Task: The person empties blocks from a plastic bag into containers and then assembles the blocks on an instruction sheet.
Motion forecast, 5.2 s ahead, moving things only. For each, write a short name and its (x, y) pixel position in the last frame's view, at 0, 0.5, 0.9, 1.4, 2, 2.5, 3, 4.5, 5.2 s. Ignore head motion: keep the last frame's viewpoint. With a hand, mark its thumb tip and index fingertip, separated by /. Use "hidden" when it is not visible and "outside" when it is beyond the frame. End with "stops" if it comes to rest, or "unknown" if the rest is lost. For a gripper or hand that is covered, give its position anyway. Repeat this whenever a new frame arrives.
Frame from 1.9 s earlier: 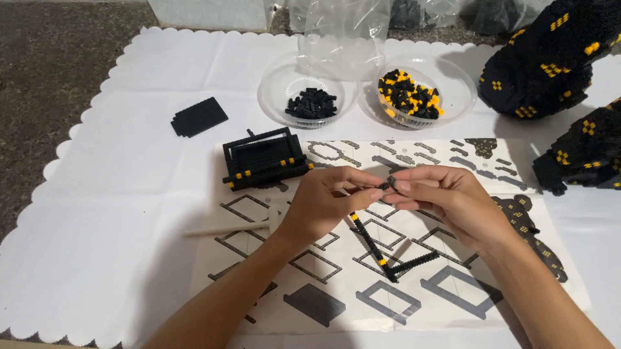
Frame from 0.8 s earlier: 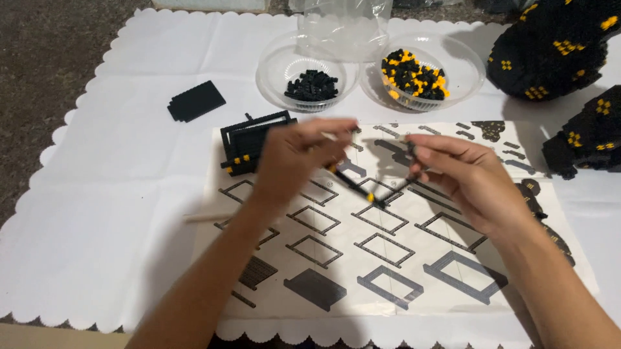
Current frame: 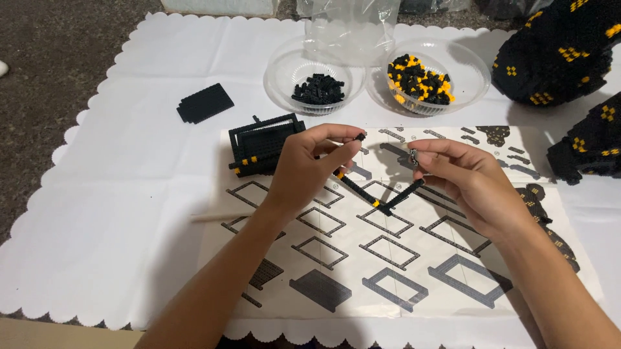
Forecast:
black and yellow block frame: (359, 191) (361, 195) (362, 210) (369, 221) (368, 224) (370, 228) (370, 231) (374, 256) (376, 259)
small white plastic hammer: (225, 216) (225, 216) (225, 216) (225, 216) (225, 216) (225, 216) (225, 216) (397, 192) (406, 186)
small black block: (413, 157) (412, 158) (406, 160) (394, 168) (396, 171) (395, 175) (395, 177) hidden hidden
left hand: (359, 145)/(363, 137) (362, 150)/(365, 138) (370, 162)/(377, 151) (382, 175)/(389, 164) (384, 179)/(388, 164) (388, 186)/(388, 173) (388, 186)/(387, 175) (364, 201)/(369, 191) (368, 192)/(365, 193)
right hand: (423, 160)/(410, 146) (421, 160)/(407, 148) (418, 166)/(408, 152) (407, 174)/(400, 164) (410, 175)/(400, 166) (409, 178)/(400, 168) (408, 180)/(399, 170) (386, 209)/(372, 177) (388, 211)/(372, 179)

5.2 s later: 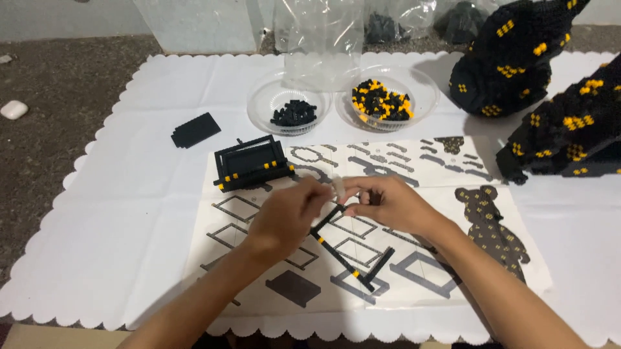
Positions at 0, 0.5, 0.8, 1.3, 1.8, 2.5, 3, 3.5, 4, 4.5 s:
black and yellow block frame: (339, 257) (339, 256) (339, 257) (340, 258) (340, 258) (341, 259) (342, 257) (342, 258) (339, 259) (360, 227)
small white plastic hammer: (337, 188) (329, 195) (337, 184) (336, 200) (335, 191) (338, 201) (327, 209) (327, 209) (248, 221) (209, 228)
left hand: (326, 198)/(326, 200) (325, 197)/(324, 202) (328, 193)/(325, 201) (329, 198)/(328, 204) (327, 194)/(328, 198) (329, 207)/(328, 211) (322, 207)/(320, 211) (316, 215)/(317, 217) (241, 218)/(246, 211) (341, 196)/(343, 184)
right hand: (347, 214)/(332, 188) (347, 213)/(334, 187) (346, 213)/(333, 188) (347, 212)/(333, 188) (348, 214)/(335, 190) (347, 214)/(332, 188) (347, 213)/(331, 188) (347, 213)/(331, 188) (343, 218)/(325, 190) (366, 184)/(359, 144)

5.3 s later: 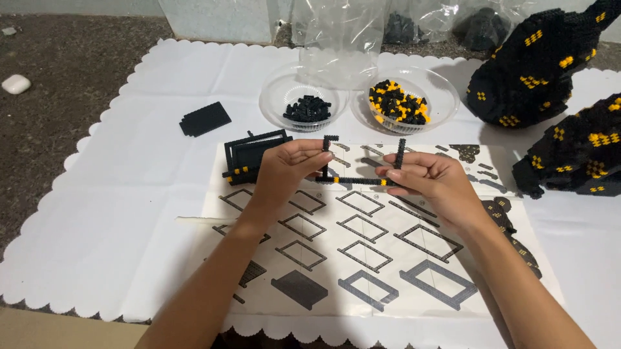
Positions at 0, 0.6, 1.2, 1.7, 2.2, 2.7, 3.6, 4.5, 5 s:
black and yellow block frame: (360, 180) (361, 181) (358, 216) (331, 196) (310, 191) (318, 223) (325, 219) (330, 226) (330, 232)
small black block: hidden hidden hidden hidden (315, 83) (348, 194) (356, 189) (359, 184) (357, 193)
left hand: (329, 157)/(325, 143) (330, 159)/(326, 145) (347, 174)/(347, 162) (324, 153)/(324, 143) (314, 148)/(320, 143) (340, 177)/(349, 170) (338, 170)/(349, 160) (346, 180)/(355, 170) (352, 187)/(356, 180)
right hand: (390, 176)/(386, 159) (390, 174)/(386, 159) (362, 113)/(359, 110) (320, 107)/(311, 101) (317, 90)/(315, 87) (349, 205)/(343, 192) (362, 196)/(359, 176) (360, 192)/(357, 176) (358, 199)/(357, 176)

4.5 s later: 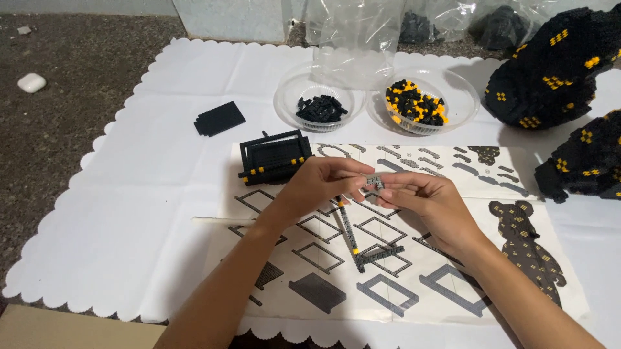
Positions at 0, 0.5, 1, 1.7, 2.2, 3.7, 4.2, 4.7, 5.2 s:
black and yellow block frame: (348, 228) (348, 234) (351, 241) (350, 214) (352, 231) (359, 234) (359, 234) (360, 239) (376, 271)
small white plastic hammer: (228, 221) (228, 221) (228, 221) (228, 221) (228, 221) (228, 221) (228, 221) (228, 221) (257, 224)
left hand: (365, 182)/(374, 171) (371, 189)/(374, 182) (369, 192)/(369, 183) (352, 167)/(353, 158) (365, 183)/(367, 174) (372, 184)/(372, 177) (373, 184)/(372, 177) (368, 191)/(370, 186) (265, 231)/(264, 209)
right hand: (379, 194)/(376, 178) (377, 201)/(375, 177) (374, 206)/(371, 179) (385, 192)/(383, 179) (380, 201)/(377, 187) (380, 202)/(379, 180) (380, 203)/(380, 179) (380, 207)/(377, 185) (370, 231)/(356, 213)

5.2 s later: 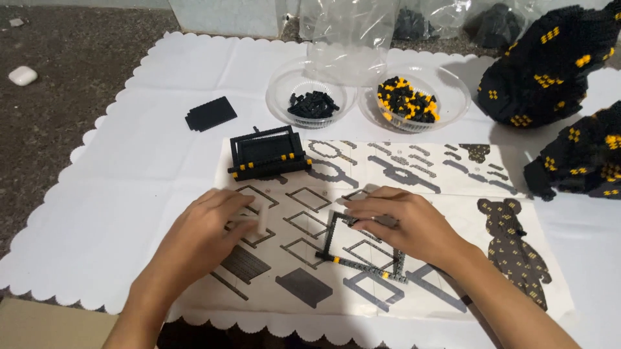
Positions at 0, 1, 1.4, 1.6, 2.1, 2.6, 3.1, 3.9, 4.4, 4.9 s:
black and yellow block frame: (361, 267) (381, 261) (381, 264) (382, 263) (381, 260) (383, 260) (383, 264) (382, 258) (383, 266) (380, 254)
small white plastic hammer: (247, 219) (341, 206) (337, 211) (338, 218) (336, 226) (340, 213) (344, 217) (346, 212) (341, 222) hidden
left hand: (253, 225)/(253, 204) (334, 219)/(336, 217) (328, 225)/(329, 224) (330, 230)/(332, 229) (326, 235)/(326, 234) (327, 213)/(328, 220) (338, 231)/(339, 224) (336, 229)/(342, 214) (334, 237)/(333, 230) (288, 217)/(293, 222)

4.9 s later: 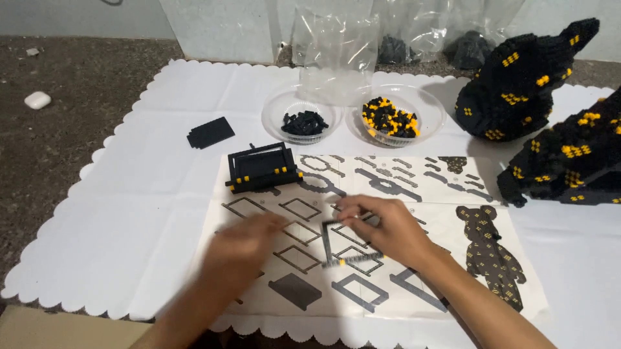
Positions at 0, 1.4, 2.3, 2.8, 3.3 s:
black and yellow block frame: (362, 258) (347, 207) (345, 196) (334, 185) (302, 171)
left hand: (277, 225)/(283, 232) (326, 177)/(334, 164) (319, 162)/(325, 153) (306, 148)/(312, 138) (268, 125)/(278, 120)
right hand: (346, 224)/(336, 214) (372, 184)/(374, 166) (377, 176)/(373, 168) (374, 178)/(369, 176) (351, 181)/(347, 176)

